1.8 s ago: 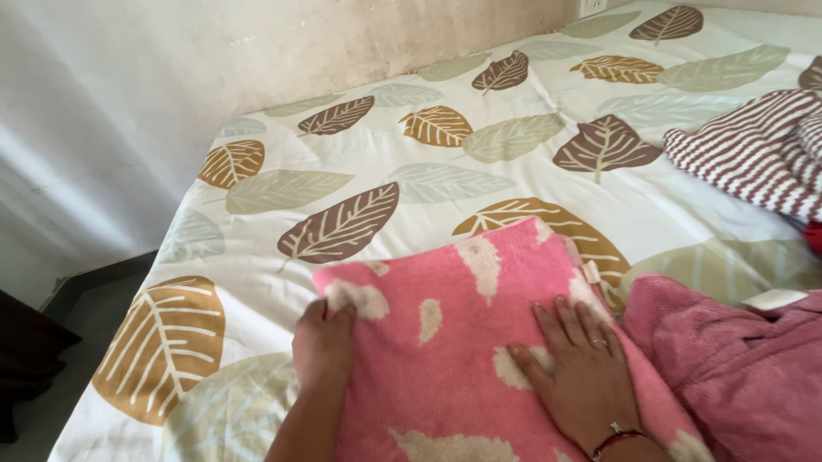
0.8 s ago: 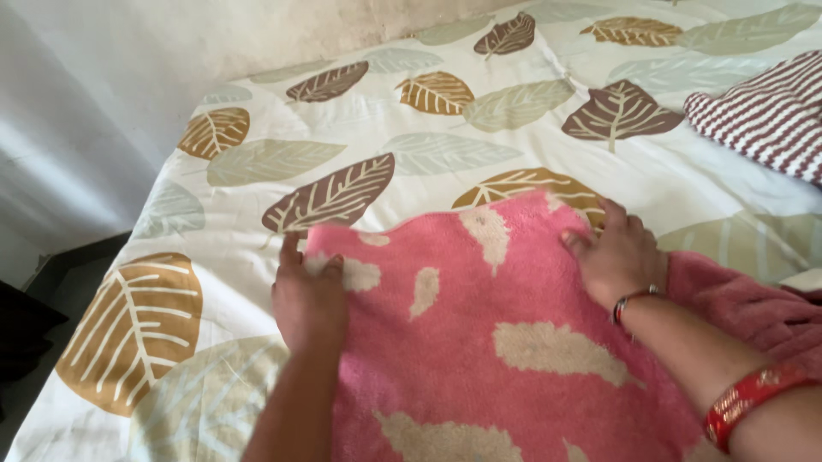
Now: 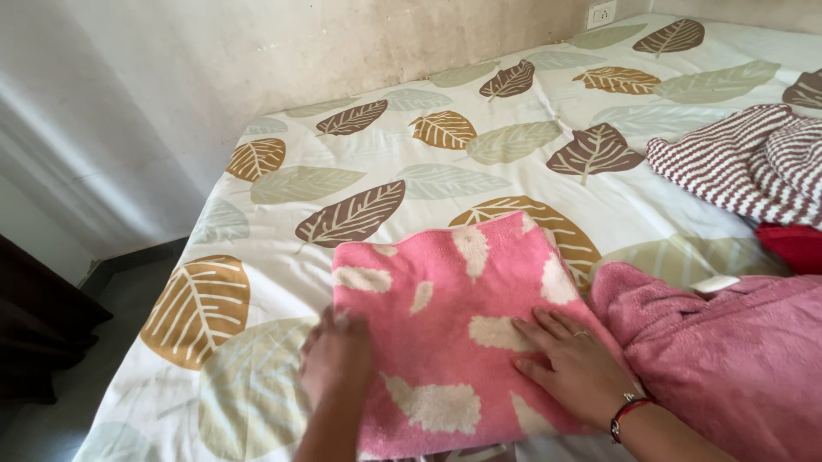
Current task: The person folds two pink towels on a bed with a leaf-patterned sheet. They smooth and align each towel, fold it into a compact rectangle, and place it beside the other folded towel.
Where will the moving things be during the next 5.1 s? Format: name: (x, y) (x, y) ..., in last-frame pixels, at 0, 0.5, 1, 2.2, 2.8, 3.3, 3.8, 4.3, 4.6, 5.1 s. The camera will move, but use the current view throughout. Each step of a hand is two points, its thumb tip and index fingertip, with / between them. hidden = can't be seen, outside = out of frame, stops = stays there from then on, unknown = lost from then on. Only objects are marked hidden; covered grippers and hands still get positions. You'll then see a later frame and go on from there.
pink towel with cream patches: (462, 334) (458, 336) (469, 322) (473, 298) (473, 302) (475, 303) (473, 286) (441, 250) (361, 217) (369, 257)
left hand: (364, 318)/(325, 313) (369, 384)/(370, 392) (322, 324)/(337, 337) (410, 256)/(386, 222) (424, 273)/(404, 251) (426, 276)/(406, 255) (393, 255)/(355, 249) (351, 221)/(353, 220) (280, 233)/(286, 233) (298, 269)/(295, 257)
right hand: (519, 362)/(517, 317) (567, 440)/(522, 375) (606, 321)/(568, 317) (480, 295)/(470, 257) (492, 287)/(498, 243) (494, 290)/(502, 248) (501, 335)/(505, 268) (487, 269)/(481, 221) (429, 240)/(403, 190) (381, 300)/(383, 248)

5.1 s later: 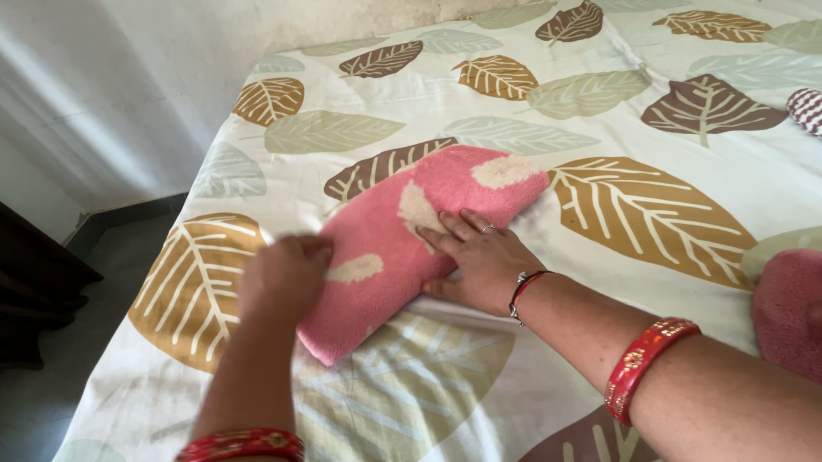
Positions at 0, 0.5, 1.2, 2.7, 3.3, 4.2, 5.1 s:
plain pink fleece towel: (790, 312) (790, 312) outside outside outside outside outside
left hand: (319, 249)/(314, 235) (376, 202)/(383, 178) (744, 406)/(720, 326) (555, 285)/(559, 294) (554, 275)/(492, 235) (715, 322)/(684, 291) outside
right hand: (424, 292)/(424, 227) (605, 288)/(614, 230) outside outside outside/(811, 305) outside outside

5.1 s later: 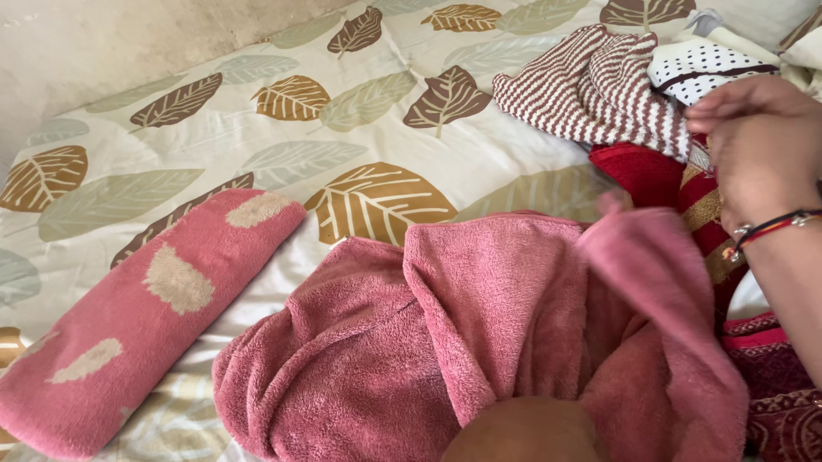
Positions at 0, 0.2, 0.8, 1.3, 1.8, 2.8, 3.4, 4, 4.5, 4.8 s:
plain pink fleece towel: (482, 334) (469, 333) (511, 354) (481, 347) (488, 349) (485, 343) (453, 314) (378, 324) (443, 329) (451, 332)
left hand: (581, 452)/(568, 429) (599, 453)/(577, 436) (483, 276)/(475, 264) (398, 265)/(399, 235) (448, 292)/(459, 310) (411, 234)/(421, 260) (231, 273)/(154, 260) (503, 283)/(459, 224) (366, 271)/(367, 254) (330, 269)/(332, 228)
right hand: (712, 137)/(703, 112) (583, 204)/(574, 174) (489, 275)/(497, 258) (512, 265)/(503, 264) (556, 223)/(539, 215) (548, 215)/(537, 199) (597, 161)/(576, 167) (490, 252)/(479, 226) (492, 275)/(502, 268) (518, 239)/(535, 231)

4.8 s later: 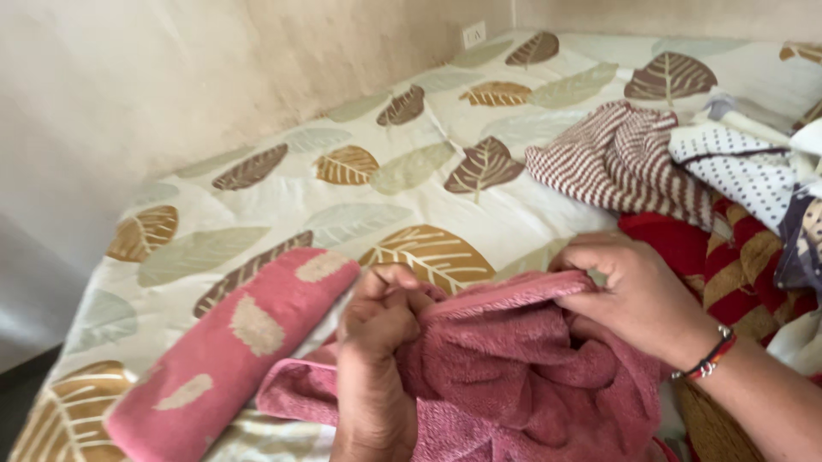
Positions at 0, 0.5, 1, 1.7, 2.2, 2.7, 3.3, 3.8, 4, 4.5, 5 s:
plain pink fleece towel: (501, 372) (448, 407) (444, 429) hidden hidden outside outside hidden hidden hidden hidden
left hand: (413, 316)/(414, 285) (261, 291)/(258, 258) (128, 377)/(108, 349) unknown
right hand: (556, 295)/(571, 289) (484, 284)/(488, 248) (608, 250)/(581, 246) unknown

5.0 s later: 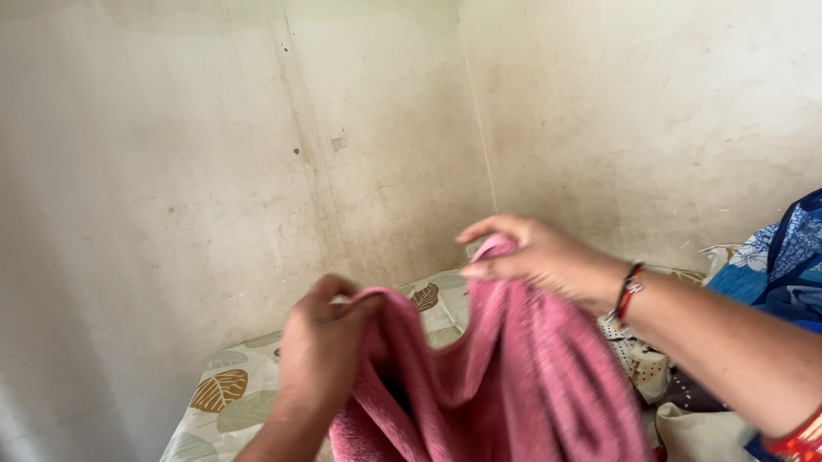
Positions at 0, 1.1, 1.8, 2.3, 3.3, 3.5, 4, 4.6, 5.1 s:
plain pink fleece towel: (501, 379) (511, 372) (517, 343) (465, 347) (467, 384) (459, 384) (467, 386) (473, 397) (483, 361)
left hand: (374, 294)/(369, 304) (370, 265)/(368, 260) (389, 294)/(380, 304) (285, 285)/(299, 291) (423, 317)/(424, 305) (431, 316)/(435, 313) (417, 315)/(424, 314) (445, 313)/(435, 302) (429, 287)/(442, 323)
right hand: (469, 271)/(468, 244) (507, 222)/(504, 216) (532, 164)/(524, 180) (442, 194)/(456, 186) (435, 287)/(404, 251) (433, 292)/(399, 261) (450, 291)/(446, 308) (445, 311)/(438, 326) (466, 262)/(452, 276)

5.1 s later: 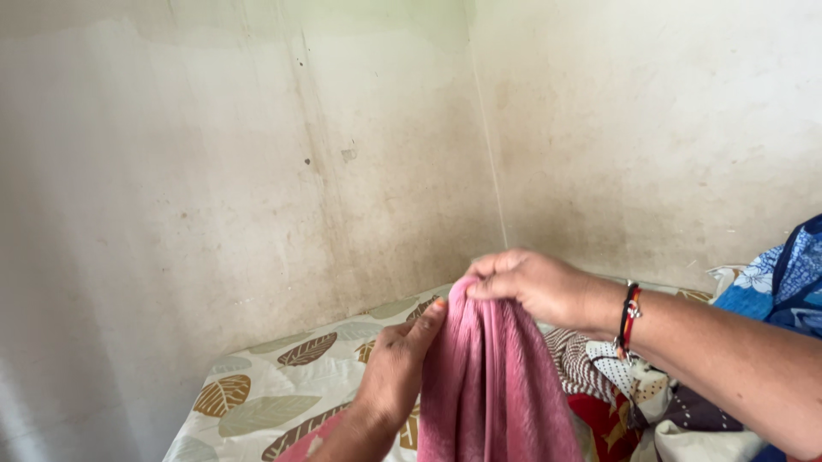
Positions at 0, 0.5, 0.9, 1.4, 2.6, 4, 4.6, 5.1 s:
plain pink fleece towel: (491, 385) (527, 335) (523, 336) (543, 332) (528, 372) (568, 326) (573, 334) (515, 356)
left hand: (438, 309)/(450, 345) (478, 368)/(487, 361) (441, 351)/(420, 359) (479, 441)/(478, 417) (417, 299)/(418, 306) (332, 399)/(333, 394) (343, 396)/(337, 399) (314, 338)/(307, 339)
right hand: (474, 285)/(461, 299) (493, 196)/(475, 211) (512, 178)/(494, 190) (524, 174)/(511, 177) (492, 254)/(487, 251) (612, 168)/(629, 175) (595, 183)/(604, 197) (533, 232)/(562, 244)

